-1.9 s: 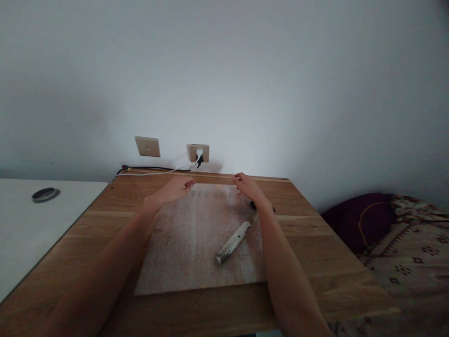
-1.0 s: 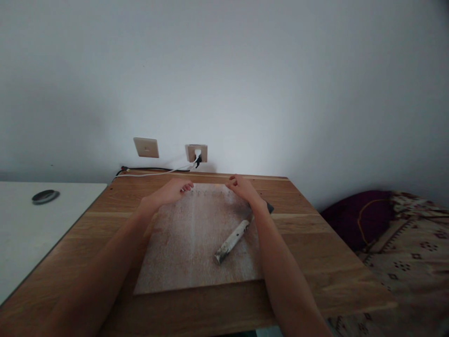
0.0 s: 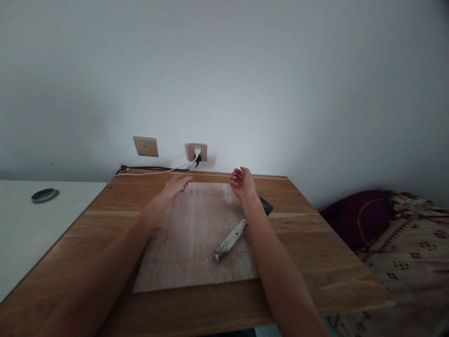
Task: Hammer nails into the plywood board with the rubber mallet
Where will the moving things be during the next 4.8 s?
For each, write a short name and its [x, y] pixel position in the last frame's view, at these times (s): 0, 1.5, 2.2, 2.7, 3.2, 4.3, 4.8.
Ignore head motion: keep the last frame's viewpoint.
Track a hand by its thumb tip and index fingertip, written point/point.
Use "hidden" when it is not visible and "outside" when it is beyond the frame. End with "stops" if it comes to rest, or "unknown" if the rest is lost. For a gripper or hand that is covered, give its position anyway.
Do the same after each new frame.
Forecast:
bunch of small metal nails: hidden hidden [188, 186] [192, 190] hidden [190, 186] [209, 206]
left hand: [193, 180]/[192, 183] [199, 192]/[198, 193] [190, 179]/[191, 173] [194, 180]/[198, 175] unknown
right hand: [233, 167]/[229, 172] [213, 189]/[213, 192] [203, 190]/[207, 195] [205, 177]/[203, 181] [201, 177]/[192, 170] [217, 161]/[214, 157] [218, 161]/[216, 160]

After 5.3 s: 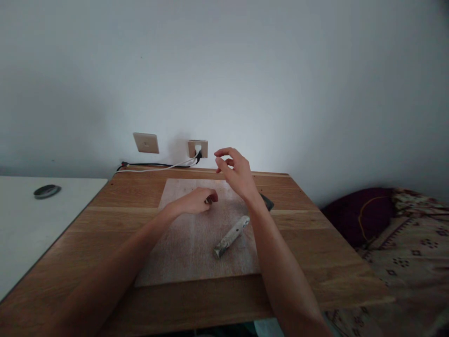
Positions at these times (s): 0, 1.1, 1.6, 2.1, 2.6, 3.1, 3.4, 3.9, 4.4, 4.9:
square plywood board: [208, 223] [208, 223] [208, 223] [201, 224] [142, 222] [127, 222] [164, 220] [210, 224] stops
black-headed rubber mallet: [243, 223] [243, 223] [243, 223] [243, 223] [243, 223] [243, 223] [243, 223] [243, 223] [269, 235] [259, 222]
bunch of small metal nails: [208, 202] [213, 212] stops
left hand: [206, 206]/[216, 204] [173, 266]/[183, 260] [167, 283]/[168, 255] [137, 263]/[137, 241] [48, 244]/[44, 241] [41, 248]/[34, 247] [89, 255]/[88, 243] [164, 247]/[166, 237] [189, 215]/[198, 215] [188, 212]/[191, 216]
right hand: [217, 158]/[215, 156] [214, 206]/[203, 200] [257, 230]/[252, 223] [259, 255]/[258, 237] [195, 259]/[194, 237] [180, 264]/[179, 242] [220, 251]/[219, 236] [251, 232]/[250, 220] [258, 225]/[260, 224] [251, 220]/[255, 199]

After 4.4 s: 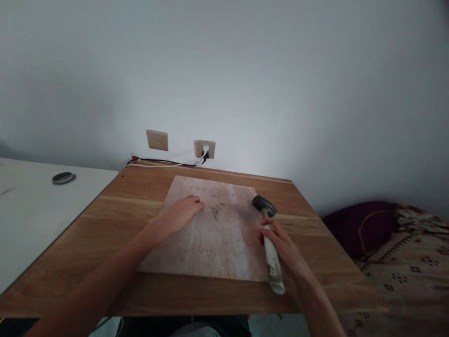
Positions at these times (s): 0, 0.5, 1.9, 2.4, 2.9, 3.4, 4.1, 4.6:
black-headed rubber mallet: [269, 236] [259, 224] [265, 219] [264, 216] stops
left hand: [193, 211]/[201, 212] [192, 209]/[195, 213] [241, 194]/[244, 194] [242, 196]/[245, 193] [241, 196]/[245, 187] [239, 195]/[242, 186] [234, 194]/[239, 194] [233, 194]/[236, 193]
right hand: [259, 226]/[261, 225] [252, 221]/[257, 202] [258, 210]/[258, 209] [260, 205]/[258, 205] [259, 207]/[258, 209] [257, 208]/[255, 207] stops

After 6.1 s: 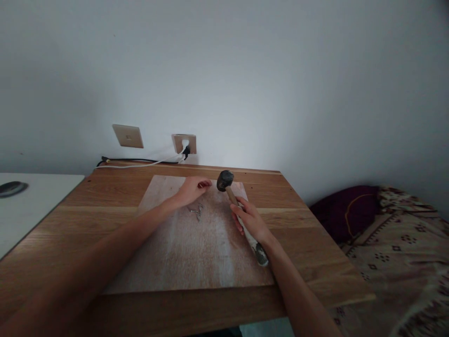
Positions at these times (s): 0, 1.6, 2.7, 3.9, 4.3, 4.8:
black-headed rubber mallet: [240, 213] [233, 211] [231, 211] [219, 212] stops
right hand: [229, 205]/[229, 205] [223, 202]/[222, 201] [221, 204]/[220, 203] [208, 205]/[208, 203] [211, 204]/[212, 204] [209, 206]/[208, 203]

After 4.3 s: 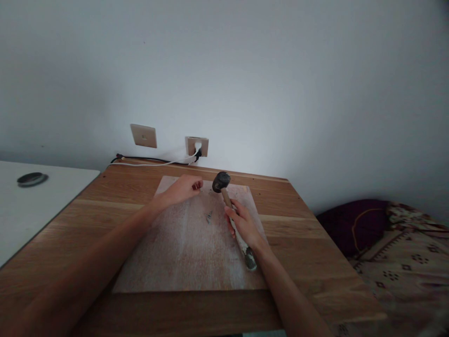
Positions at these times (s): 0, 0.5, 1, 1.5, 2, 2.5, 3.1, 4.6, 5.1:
black-headed rubber mallet: [233, 215] [230, 217] [222, 215] [230, 213] [231, 214] [230, 214] [225, 212] [220, 210] [230, 208]
left hand: [196, 191]/[200, 191] [200, 192]/[204, 191] [200, 191]/[202, 182] [208, 212]/[212, 216] [212, 215]/[212, 220] [194, 188]/[198, 187] [194, 190]/[198, 185] [190, 195]/[192, 193] [200, 223]/[203, 227]
right hand: [223, 207]/[223, 207] [221, 208]/[218, 206] [210, 207]/[211, 206] [220, 203]/[220, 203] [221, 203]/[221, 203] [221, 204]/[221, 203] [214, 202]/[213, 202] [210, 201]/[211, 201] [222, 197]/[222, 197]

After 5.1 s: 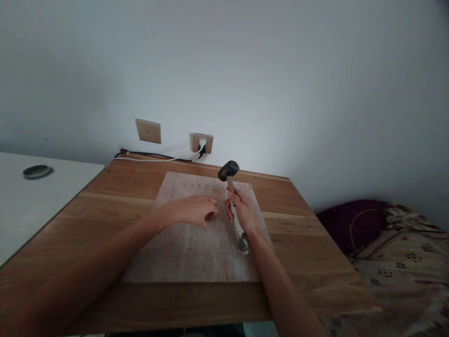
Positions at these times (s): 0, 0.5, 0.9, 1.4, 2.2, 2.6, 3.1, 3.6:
black-headed rubber mallet: [234, 204] [232, 205] [231, 206] [212, 204] [227, 199] [238, 198] [234, 200] [223, 203]
left hand: [204, 219]/[207, 222] [193, 184]/[195, 183] [192, 185]/[193, 186] [191, 186]/[195, 177] [194, 187]/[198, 180] [219, 216]/[221, 225] [191, 179]/[193, 179] [183, 186]/[186, 186]
right hand: [227, 193]/[227, 193] [225, 194]/[225, 195] [223, 195]/[222, 195] [202, 198]/[202, 198] [218, 191]/[217, 190] [232, 187]/[230, 185] [228, 189]/[226, 186] [216, 194]/[216, 195]

